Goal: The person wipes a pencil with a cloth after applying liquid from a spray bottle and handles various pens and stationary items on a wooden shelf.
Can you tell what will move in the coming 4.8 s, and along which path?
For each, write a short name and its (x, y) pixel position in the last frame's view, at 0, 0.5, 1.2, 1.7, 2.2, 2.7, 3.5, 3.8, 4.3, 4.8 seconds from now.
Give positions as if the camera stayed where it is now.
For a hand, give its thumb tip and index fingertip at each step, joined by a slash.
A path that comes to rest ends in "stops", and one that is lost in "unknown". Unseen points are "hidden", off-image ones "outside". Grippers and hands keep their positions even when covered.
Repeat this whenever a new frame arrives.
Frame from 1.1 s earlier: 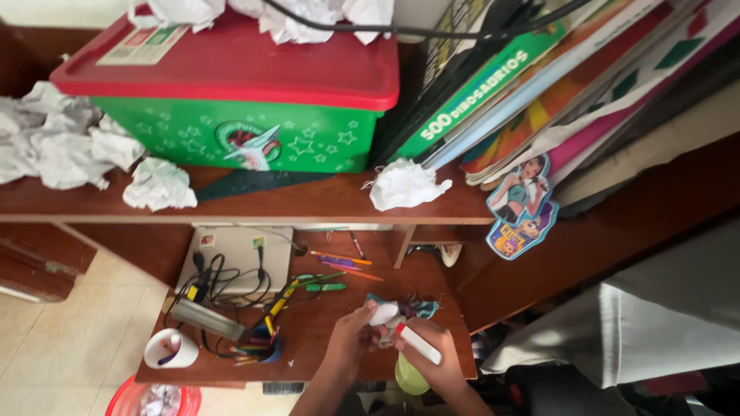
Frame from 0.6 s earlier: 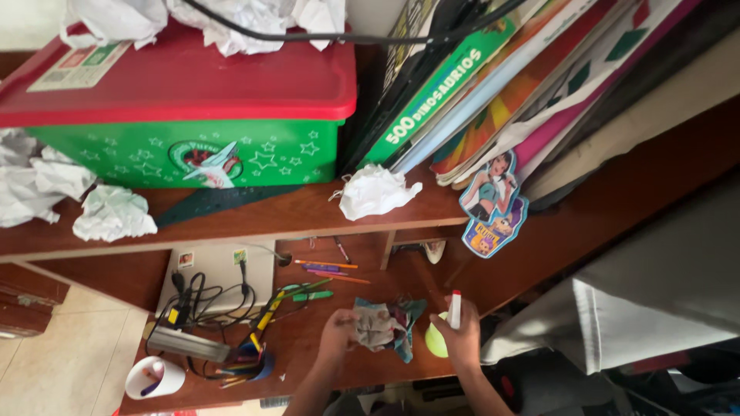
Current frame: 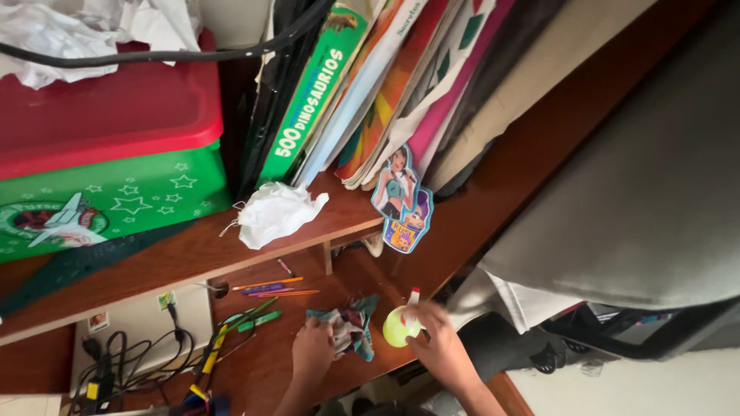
yellow-green spray bottle: (401, 325) (382, 327) stops
patterned cloth: (347, 327) (303, 333) (298, 330) (236, 360) (226, 375) (225, 347) (248, 403) (270, 397) (259, 392) (262, 379)
left hand: (333, 335)/(331, 331) (324, 351)/(313, 354) (272, 361)/(278, 329) (269, 354)/(250, 345) (245, 385)/(237, 365) (255, 376)/(254, 344) (234, 400)/(243, 389) (230, 384)/(230, 377) (244, 381)/(232, 383) (236, 396)/(231, 390)
right hand: (408, 340)/(403, 311) (326, 340)/(317, 316) (333, 310)/(322, 299) (254, 361)/(259, 340) (258, 363)/(264, 360) (234, 398)/(231, 366) (256, 405)/(258, 386) (276, 368)/(276, 361) (232, 410)/(248, 394) (234, 409)/(242, 398)

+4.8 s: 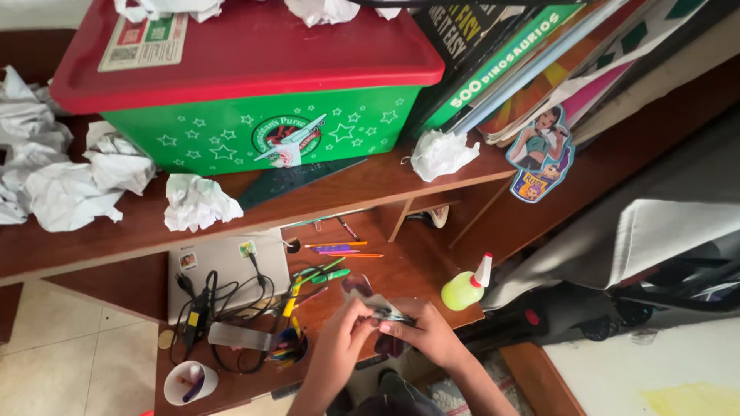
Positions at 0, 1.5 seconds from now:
patterned cloth: (382, 315) (379, 298)
left hand: (372, 322)/(366, 317) (171, 385)/(167, 391)
right hand: (383, 328)/(380, 324) (338, 366)/(330, 343)

